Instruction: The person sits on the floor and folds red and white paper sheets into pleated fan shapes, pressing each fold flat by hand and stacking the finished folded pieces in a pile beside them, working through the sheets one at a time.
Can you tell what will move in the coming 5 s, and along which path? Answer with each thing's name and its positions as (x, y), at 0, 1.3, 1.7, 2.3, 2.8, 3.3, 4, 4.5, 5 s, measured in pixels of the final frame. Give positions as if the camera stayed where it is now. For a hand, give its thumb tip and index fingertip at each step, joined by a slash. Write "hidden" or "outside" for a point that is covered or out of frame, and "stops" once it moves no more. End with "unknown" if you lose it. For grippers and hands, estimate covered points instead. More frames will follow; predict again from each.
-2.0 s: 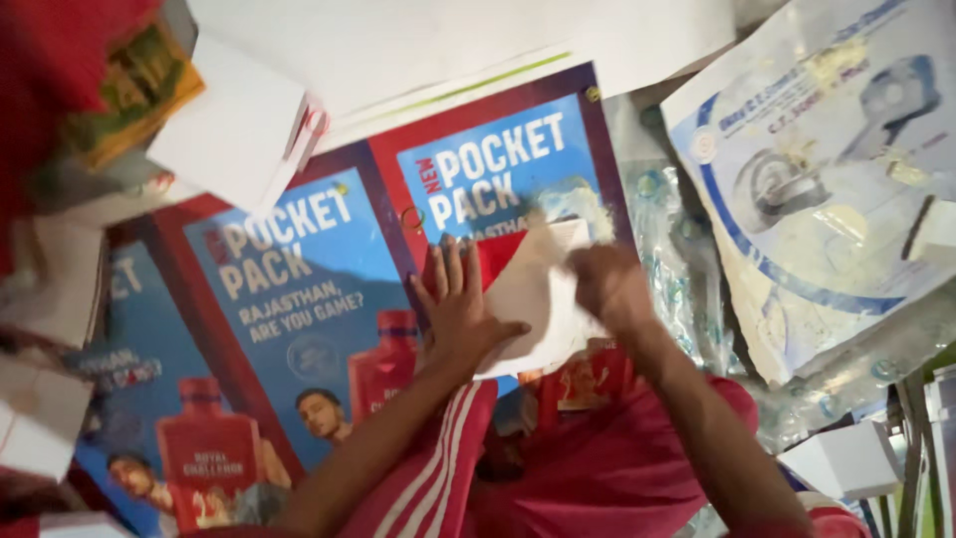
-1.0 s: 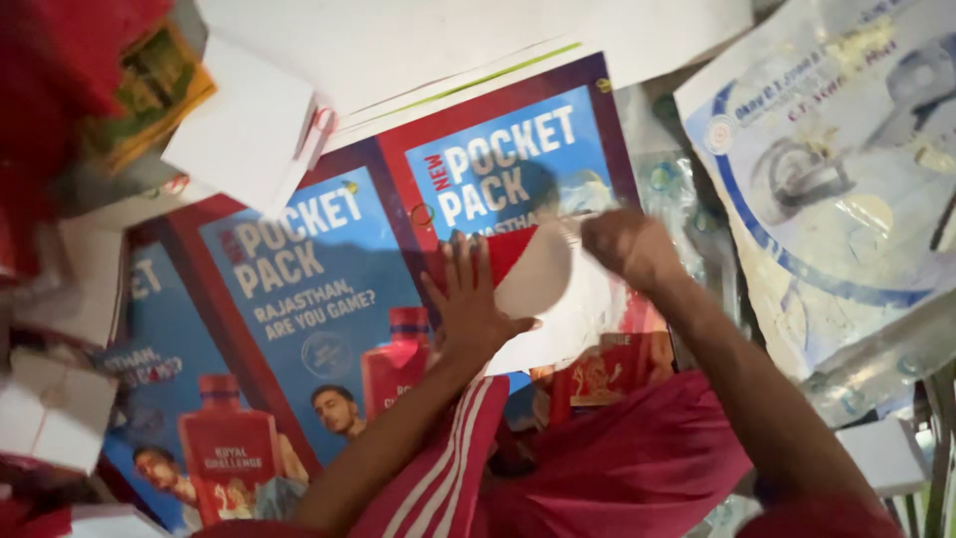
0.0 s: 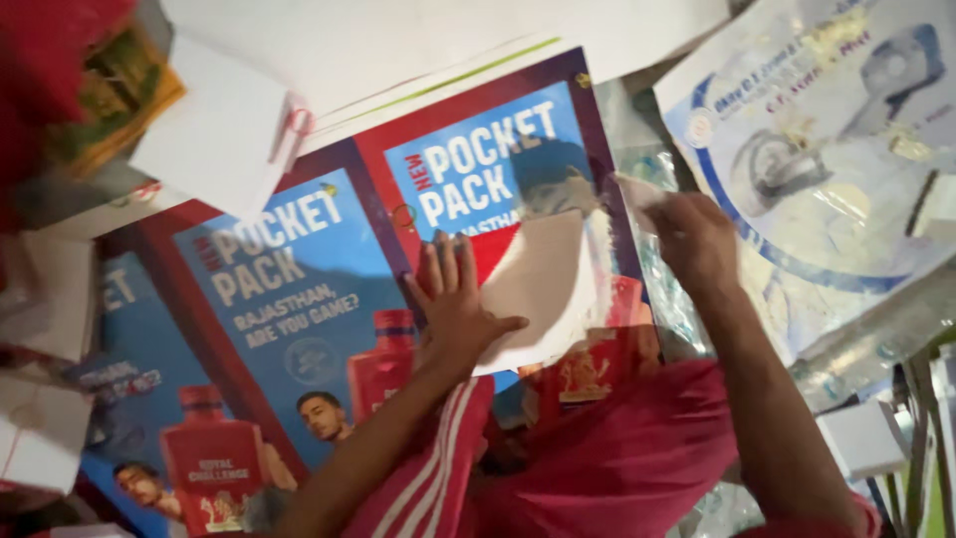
small white glue spreader card: (639, 199) (784, 308) stops
right hand: (653, 215)/(658, 210) (605, 329)/(590, 278) (578, 302)/(545, 257) (597, 261)/(574, 210) (589, 260)/(550, 221) (593, 272)/(540, 235) (605, 235)/(556, 194) (556, 310)/(495, 278) (581, 308)/(520, 269)

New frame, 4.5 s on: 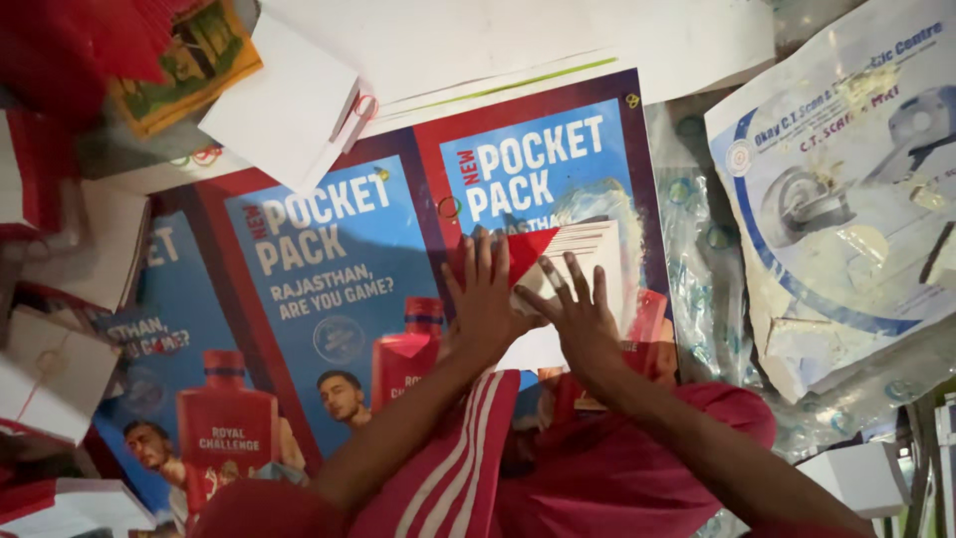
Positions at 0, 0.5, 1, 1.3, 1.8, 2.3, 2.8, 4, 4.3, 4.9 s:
right hand: (583, 318)/(527, 281) (608, 319)/(552, 275) (603, 330)/(556, 278) (571, 321)/(514, 287) (594, 296)/(543, 255) (604, 280)/(566, 229) (613, 287)/(566, 240) (628, 307)/(595, 253) (620, 304)/(590, 256) (616, 272)/(585, 231)

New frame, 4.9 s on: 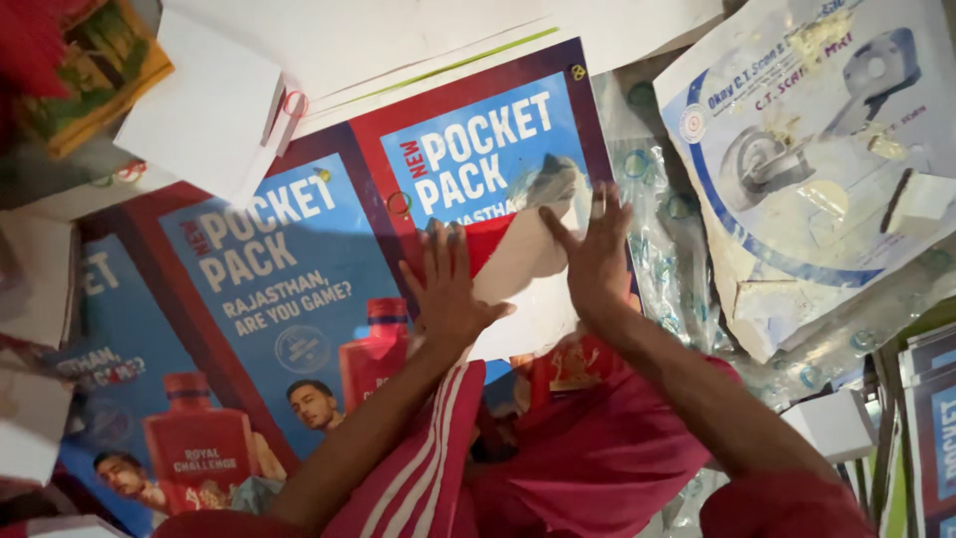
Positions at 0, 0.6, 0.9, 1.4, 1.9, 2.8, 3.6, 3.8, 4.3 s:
right hand: (581, 251)/(545, 211) (546, 329)/(523, 290) (538, 337)/(533, 288) (572, 303)/(551, 254) (584, 299)/(564, 246) (563, 308)/(527, 266) (558, 326)/(529, 287) (552, 365)/(535, 329) (518, 363)/(540, 327)

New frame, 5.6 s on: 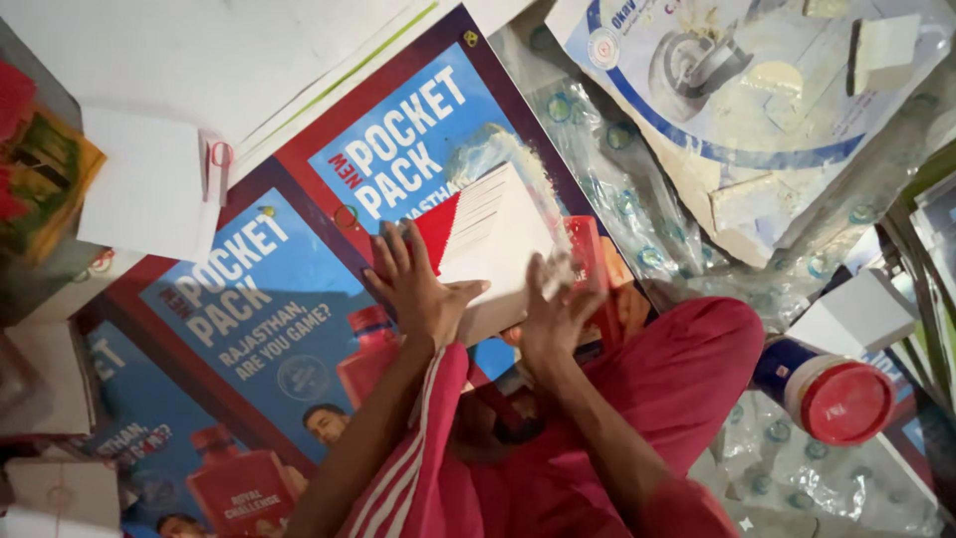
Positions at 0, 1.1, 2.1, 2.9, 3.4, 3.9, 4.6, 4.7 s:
right hand: (537, 302)/(538, 246) (551, 279)/(548, 229) (543, 257)/(492, 225) (552, 285)/(496, 258) (558, 303)/(508, 267) (557, 261)/(522, 209) (546, 234)/(499, 202) (548, 212)/(508, 171)

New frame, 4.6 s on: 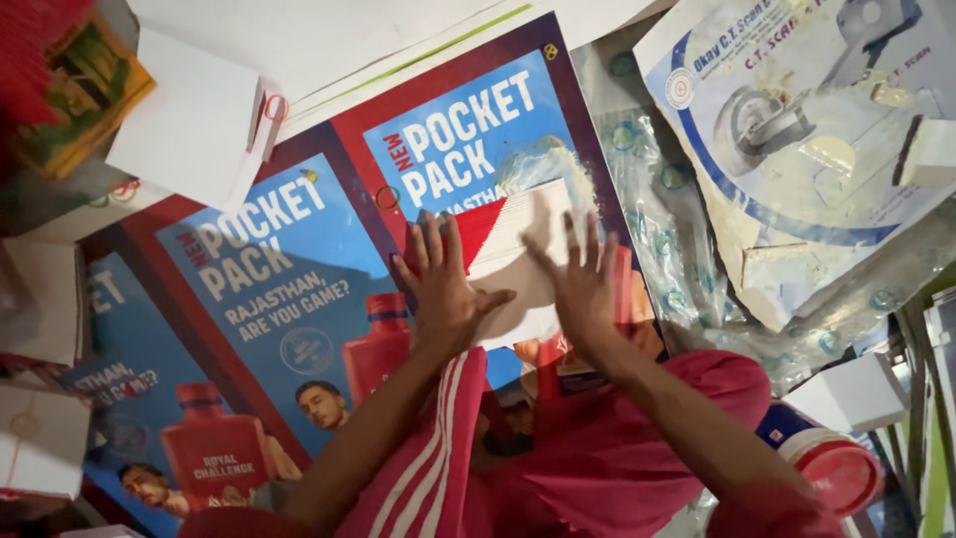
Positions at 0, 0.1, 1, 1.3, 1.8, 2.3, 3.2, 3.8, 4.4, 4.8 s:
right hand: (576, 264)/(537, 222) (583, 243)/(554, 195) (556, 338)/(555, 291) (534, 369)/(556, 333) (577, 283)/(547, 242) (552, 284)/(491, 257) (521, 275)/(471, 250) (585, 212)/(535, 169) (614, 218)/(568, 164) (664, 237)/(677, 171)

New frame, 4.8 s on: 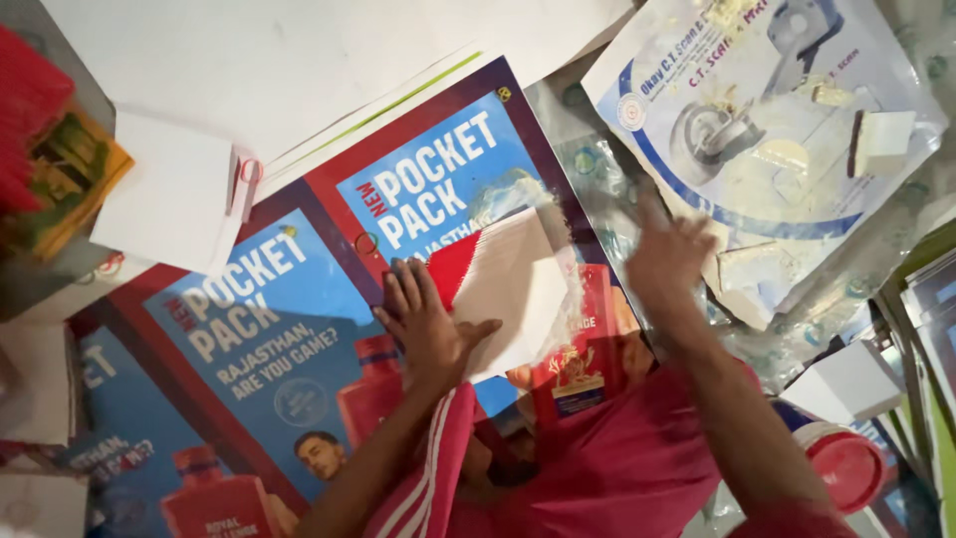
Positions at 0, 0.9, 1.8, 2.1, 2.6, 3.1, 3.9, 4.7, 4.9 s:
fanned stack of red and white paper sheets: (497, 293) (501, 294) (486, 297) (482, 297) (488, 298) (469, 263) outside outside outside
left hand: (502, 321)/(412, 262) (448, 256)/(441, 247) (451, 273)/(439, 246) (453, 275)/(437, 249) (452, 282)/(445, 246) (428, 266)/(425, 243) outside outside outside
right hand: (641, 250)/(644, 187) (689, 270)/(723, 218) (562, 388)/(525, 375) (566, 329)/(527, 297) (631, 348)/(652, 293) (627, 356)/(680, 313) outside outside outside

